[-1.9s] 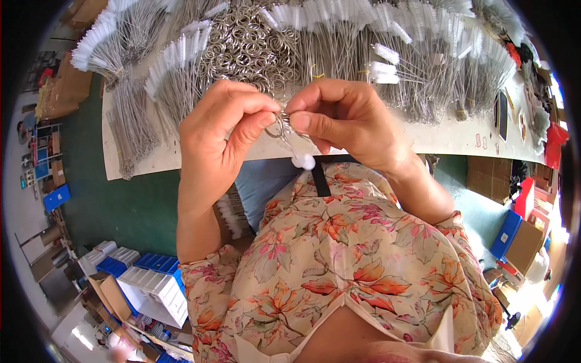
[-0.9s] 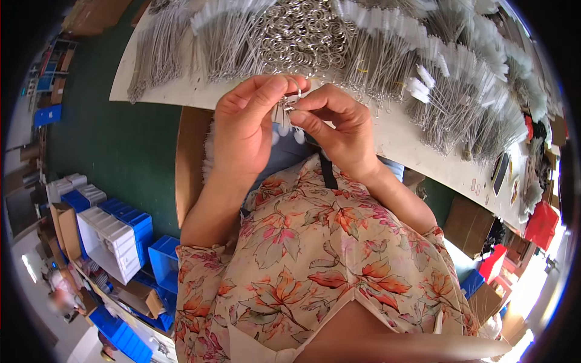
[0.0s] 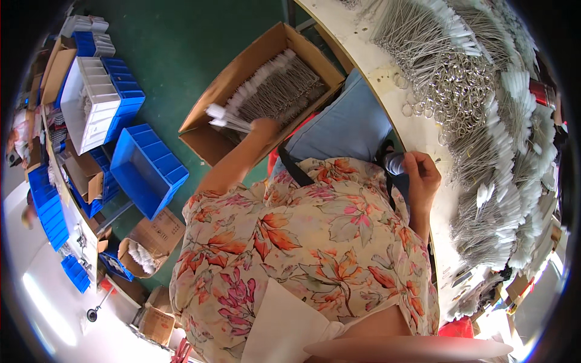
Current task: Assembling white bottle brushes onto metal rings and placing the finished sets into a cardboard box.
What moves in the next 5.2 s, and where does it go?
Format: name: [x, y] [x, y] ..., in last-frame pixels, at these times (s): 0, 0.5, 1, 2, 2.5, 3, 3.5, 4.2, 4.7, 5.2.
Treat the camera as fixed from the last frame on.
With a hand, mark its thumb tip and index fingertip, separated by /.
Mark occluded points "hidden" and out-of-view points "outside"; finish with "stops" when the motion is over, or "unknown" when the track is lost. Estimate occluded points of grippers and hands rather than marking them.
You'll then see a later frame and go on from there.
bunch of white bottle brushes: hidden hidden hidden hidden hidden hidden outside outside [495, 49] [455, 176]
left hand: [271, 132]/[272, 129] [296, 71]/[301, 72] unknown
right hand: [408, 155]/[407, 155] [404, 161]/[403, 158] [489, 207]/[492, 206] [521, 129]/[517, 136] unknown

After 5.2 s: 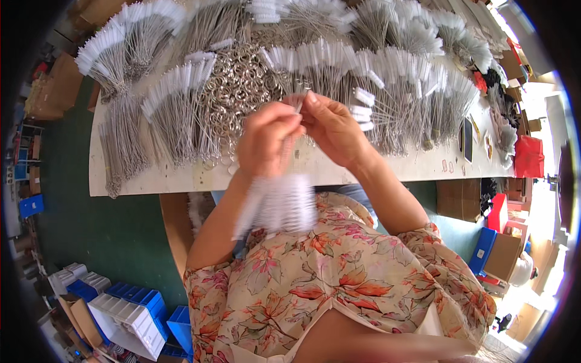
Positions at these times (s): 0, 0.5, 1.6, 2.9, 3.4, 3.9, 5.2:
bunch of white bottle brushes: [283, 177] [381, 143] [327, 170] [339, 147] [271, 172] [268, 175] [324, 158]
metal ring: hidden [232, 170] [268, 148] [256, 180] [255, 163] [251, 164] [271, 167]
left hand: [300, 127]/[297, 122] [297, 190]/[296, 174] [262, 144]/[262, 141] [256, 185]/[253, 158] [250, 172]/[246, 148] [244, 174]/[245, 147] [113, 141]/[112, 146]
right hand: [312, 95]/[290, 97] [340, 167]/[340, 166] [287, 155]/[284, 157] [278, 191]/[271, 184] [261, 161]/[261, 167] [268, 171]/[263, 173] [292, 173]/[282, 168]

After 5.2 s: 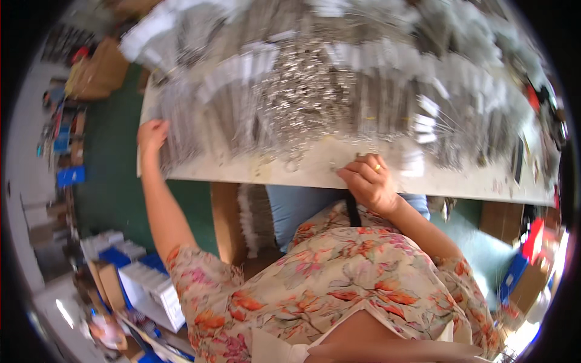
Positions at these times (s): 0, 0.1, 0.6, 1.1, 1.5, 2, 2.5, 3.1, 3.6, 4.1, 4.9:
bunch of white bottle brushes: hidden hidden hidden hidden [202, 66] [148, 66] [195, 97] [358, 81] [395, 179] [409, 209] [476, 190]
left hand: [168, 123]/[166, 126] [164, 122]/[165, 126] [181, 76]/[181, 79] [225, 89]/[222, 93] [208, 80]/[208, 80] [157, 73]/[160, 63] [200, 116]/[213, 110] [379, 114]/[382, 98] [351, 173]/[337, 138] [371, 207]/[367, 188] [436, 151]/[443, 133]
right hand: [353, 176]/[345, 171] [358, 159]/[354, 155] [361, 80]/[365, 77] [453, 120]/[456, 116] [443, 114]/[444, 115] [531, 72]/[524, 69] [508, 105]/[509, 107] [379, 127]/[372, 100] [390, 125]/[375, 132] [370, 194]/[363, 201] [454, 157]/[452, 156]

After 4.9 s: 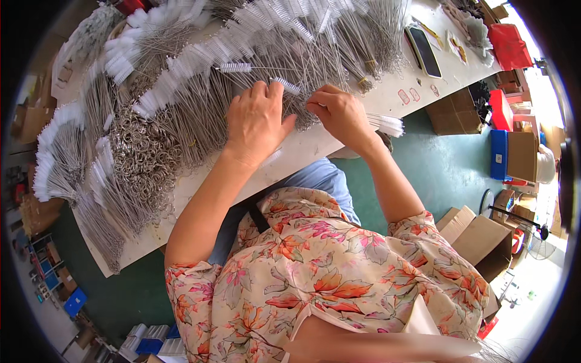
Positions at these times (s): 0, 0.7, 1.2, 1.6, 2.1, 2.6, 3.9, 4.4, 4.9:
bunch of white bottle brushes: [263, 162] [263, 162] [263, 162] [263, 162] [226, 174] [192, 233] [181, 239] [185, 232] [172, 246]
metal ring: [193, 202] [193, 202] [192, 205] [191, 208] [190, 211] [175, 229] [167, 230] [171, 226] [159, 241]
bunch of white bottle brushes: [368, 121] [358, 100] [249, 138] [325, 142] [242, 184] [195, 231] [184, 248] [185, 235] [171, 251]
left hand: [286, 117]/[278, 95] [251, 57]/[256, 47] [243, 150]/[233, 127] [200, 205]/[188, 197] [184, 208]/[184, 210] [166, 233]/[162, 223] [159, 231]/[154, 216] [162, 222]/[162, 215] [142, 246]/[145, 239]
right hand: [314, 105]/[314, 105] [290, 73]/[294, 71] [249, 133]/[251, 140] [283, 171]/[285, 169] [204, 214]/[202, 210] [189, 230]/[194, 231] [173, 230]/[177, 230] [173, 223]/[177, 223] [170, 243]/[169, 238]

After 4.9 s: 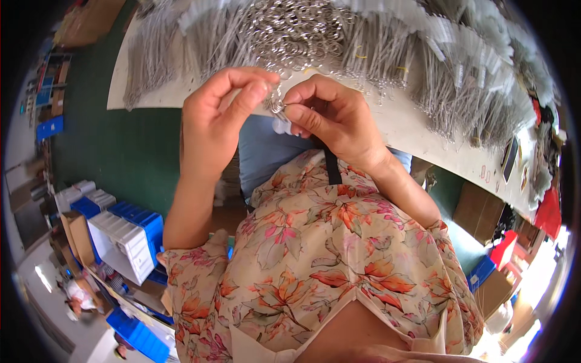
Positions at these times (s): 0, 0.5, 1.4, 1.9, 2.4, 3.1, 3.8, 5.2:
bunch of white bottle brushes: [281, 116] [195, 175] hidden hidden hidden hidden hidden hidden
metal ring: [273, 98] [176, 160] hidden hidden hidden hidden hidden hidden
bunch of white bottle brushes: [283, 119] [182, 187] hidden hidden hidden hidden hidden hidden
left hand: [259, 83]/[265, 81] [165, 155]/[174, 155] [230, 169]/[231, 165] outside outside outside outside [163, 74]/[178, 73]
right hand: [290, 111]/[287, 106] [290, 123]/[291, 120] [292, 126]/[293, 124] [365, 98]/[362, 94] [436, 42]/[435, 40] outside [487, 15]/[487, 15] [457, 12]/[464, 16]

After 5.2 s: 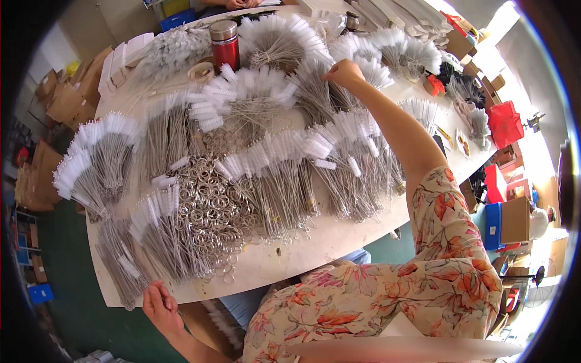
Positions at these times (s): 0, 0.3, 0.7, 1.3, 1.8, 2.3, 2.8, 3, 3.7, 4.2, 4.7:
bunch of white bottle brushes: [134, 272] [138, 275] [153, 242] [222, 268] [346, 220] [314, 284] [349, 231] [321, 245] [288, 275] [312, 248] [288, 284]
metal ring: hidden hidden hidden hidden hidden hidden hidden [214, 251] [257, 279] [257, 282] [265, 295]
left hand: [150, 288]/[158, 283] [154, 289]/[162, 284] [171, 258]/[184, 252] [228, 235]/[221, 233] [284, 266]/[282, 261] [292, 290]/[286, 284] [237, 244]/[233, 243] [229, 241]/[225, 243] [243, 266]/[245, 260] [253, 284]/[256, 272] [257, 285]/[259, 275]
right hand: [324, 80]/[332, 78] [334, 66]/[338, 66] [330, 32]/[337, 33] [271, 208]/[250, 194] [317, 239]/[324, 237] [296, 282]/[301, 287] [307, 247]/[307, 244] [277, 251]/[277, 249] [265, 283]/[260, 279] [280, 285]/[271, 287] [274, 295]/[269, 292]

